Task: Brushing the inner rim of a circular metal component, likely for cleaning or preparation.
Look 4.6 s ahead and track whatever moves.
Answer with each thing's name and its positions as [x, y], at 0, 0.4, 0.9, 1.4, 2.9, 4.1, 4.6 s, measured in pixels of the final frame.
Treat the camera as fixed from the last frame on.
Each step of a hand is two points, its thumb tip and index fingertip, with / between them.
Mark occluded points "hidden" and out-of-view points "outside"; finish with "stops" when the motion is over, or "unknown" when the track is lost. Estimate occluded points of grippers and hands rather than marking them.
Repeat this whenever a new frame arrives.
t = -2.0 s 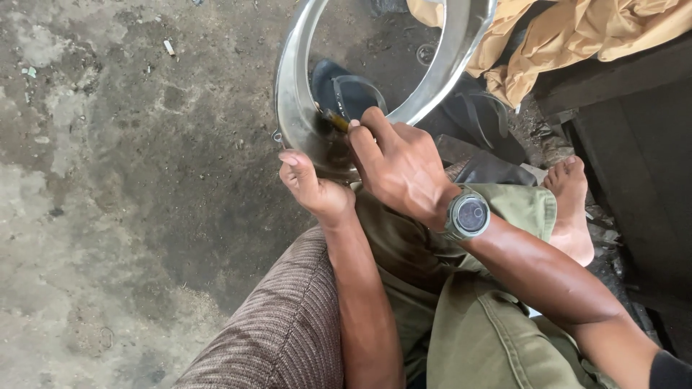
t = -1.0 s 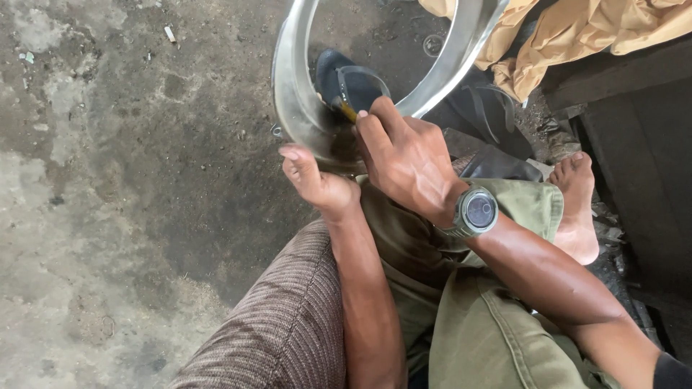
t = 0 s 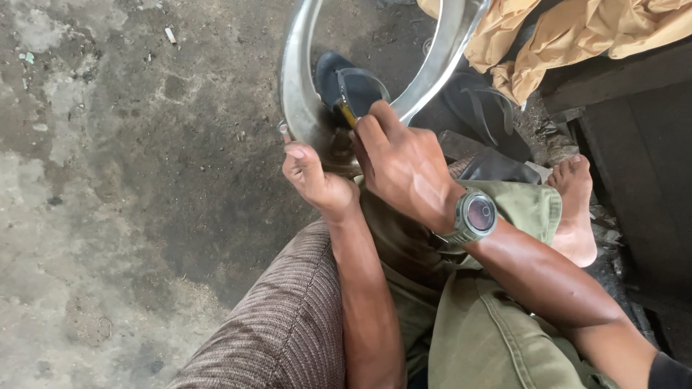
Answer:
shiny metal ring-shaped cover: [371, 67] [368, 69] [377, 67] [371, 66] [370, 66] [385, 68] [382, 67]
left hand: [292, 155]/[319, 135] [297, 150]/[325, 132] [298, 149]/[329, 135] [295, 151]/[329, 139] [302, 147]/[325, 130] [310, 144]/[330, 122] [308, 146]/[328, 124]

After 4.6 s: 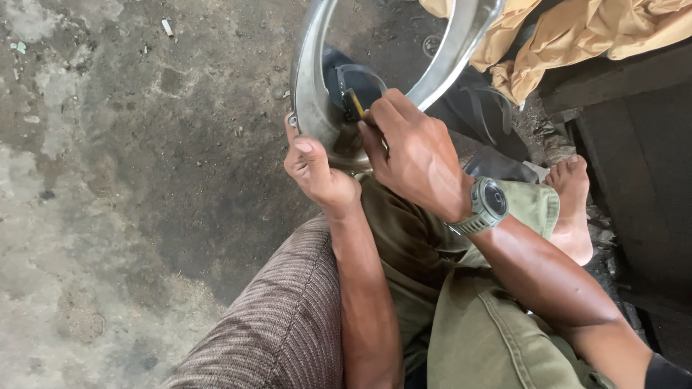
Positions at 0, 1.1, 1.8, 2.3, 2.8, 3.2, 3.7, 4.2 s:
right hand: [366, 121]/[372, 128] [360, 125]/[365, 126] [362, 122]/[365, 123] stops

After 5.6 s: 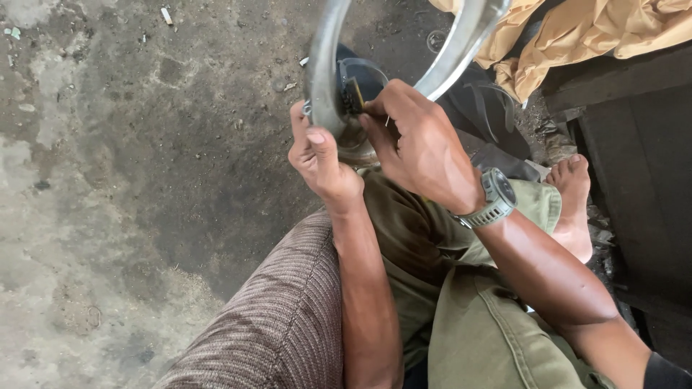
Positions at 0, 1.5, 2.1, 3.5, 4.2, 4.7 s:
shiny metal ring-shaped cover: [394, 59] [390, 60] [389, 58] [404, 53] [403, 59] [408, 58]
small yellow-handled brush: [362, 105] [367, 117] [378, 123] stops
left hand: [311, 134]/[334, 117] [312, 140]/[319, 146] [298, 142]/[315, 150] [306, 144]/[315, 142] [301, 142]/[319, 150] [304, 138]/[333, 157]
right hand: [366, 114]/[368, 110] [370, 124]/[377, 127] [386, 130]/[391, 123] [391, 127]/[404, 122] [390, 128]/[405, 124] [385, 129]/[396, 120]

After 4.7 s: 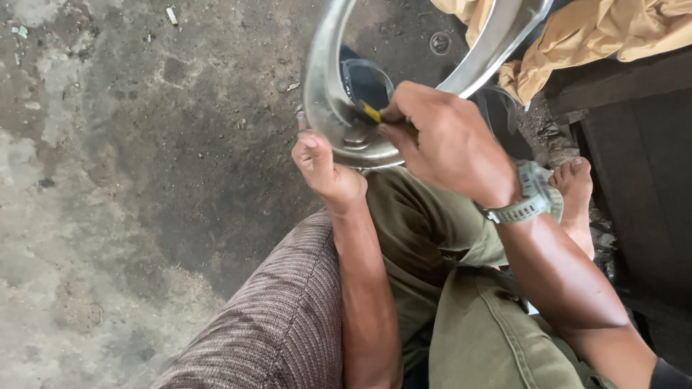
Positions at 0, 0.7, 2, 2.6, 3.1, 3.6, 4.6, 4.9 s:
shiny metal ring-shaped cover: [411, 57] [410, 55] [419, 57] [398, 46] [390, 48] [391, 52] [403, 52] [411, 48]
small yellow-handled brush: [381, 119] [380, 117] [376, 106] [448, 134] [397, 147] [435, 144] [422, 132] [439, 118]
left hand: [306, 137]/[335, 156] [300, 135]/[319, 156] [303, 133]/[340, 105] [291, 127]/[317, 66] [300, 120]/[330, 68] [301, 125]/[331, 68] [344, 121]/[353, 75] [355, 115]/[352, 71]
right hand: [388, 128]/[399, 120] [389, 125]/[403, 121] [374, 117]/[380, 113] [447, 141]/[442, 123] [414, 160]/[402, 142] [437, 149]/[427, 146] [422, 140]/[417, 130] [441, 128]/[437, 123]

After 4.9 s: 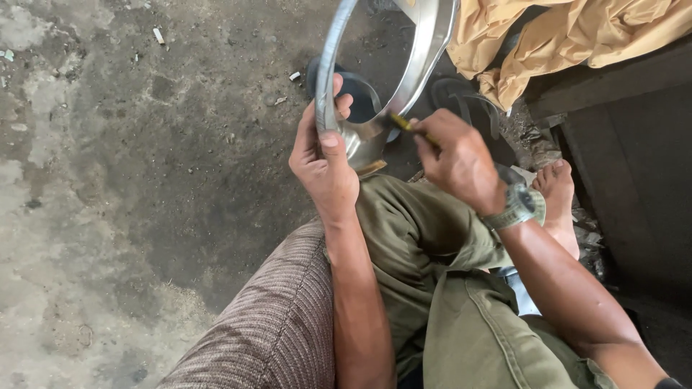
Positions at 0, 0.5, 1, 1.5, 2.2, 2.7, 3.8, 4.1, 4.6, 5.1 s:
shiny metal ring-shaped cover: [381, 67] [376, 74] [367, 78] [377, 71] [388, 73] [388, 73] [397, 72] [404, 70] [407, 67] [411, 69]
small yellow-handled brush: [416, 130] [397, 138] [397, 141] [403, 135] [402, 141] [411, 129] [410, 141] [419, 128] [416, 134] [432, 110]
left hand: [331, 131]/[327, 90] [329, 125]/[332, 91] [323, 117]/[322, 88] [347, 110]/[338, 82] [365, 116]/[347, 80] [368, 119]/[347, 82] [385, 127]/[360, 85] [392, 130]/[364, 84] [388, 132]/[364, 88] [389, 135]/[368, 88]
right hand: [419, 139]/[415, 135] [398, 146]/[394, 138] [401, 150]/[390, 139] [407, 147]/[397, 130] [408, 154]/[395, 131] [417, 141]/[405, 121] [411, 148]/[397, 131] [425, 138]/[410, 124] [423, 145]/[405, 129] [440, 121]/[429, 106]

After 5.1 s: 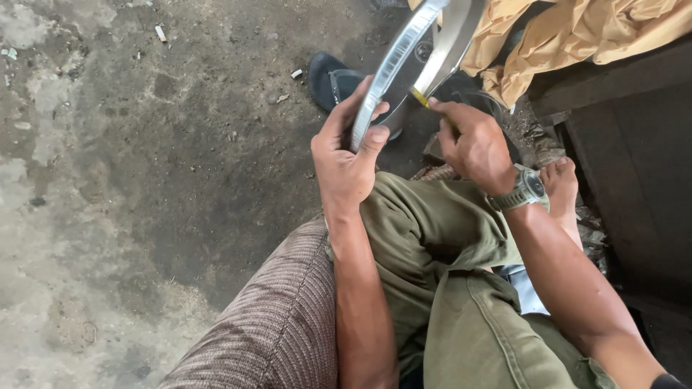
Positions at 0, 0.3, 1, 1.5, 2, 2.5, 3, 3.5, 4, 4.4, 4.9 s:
shiny metal ring-shaped cover: [413, 65] [409, 66] [421, 80] [468, 90] [516, 119] [572, 151] [573, 162] [549, 131] [557, 194] [546, 182] [643, 156]
small yellow-handled brush: [435, 107] [423, 117] [440, 111] [477, 126] outside outside [688, 103] [635, 140] [592, 169] [521, 187] [562, 174]
left hand: [391, 131]/[370, 85] [380, 127]/[362, 82] [376, 134]/[366, 89] [394, 138]/[396, 92] [419, 162]/[420, 98] [487, 171]/[479, 117] [512, 140]/[508, 104] [675, 8]/[574, 66] [578, 130]/[508, 140] [551, 133]/[492, 133] [680, 127]/[619, 88]
right hand: [442, 118]/[431, 102] [431, 131]/[419, 113] [447, 126]/[434, 108] [490, 143]/[464, 127] outside [679, 113]/[684, 94] [643, 119]/[641, 108] [578, 142]/[562, 144] [604, 182]/[584, 161] [535, 203]/[534, 190] [567, 187]/[565, 168]

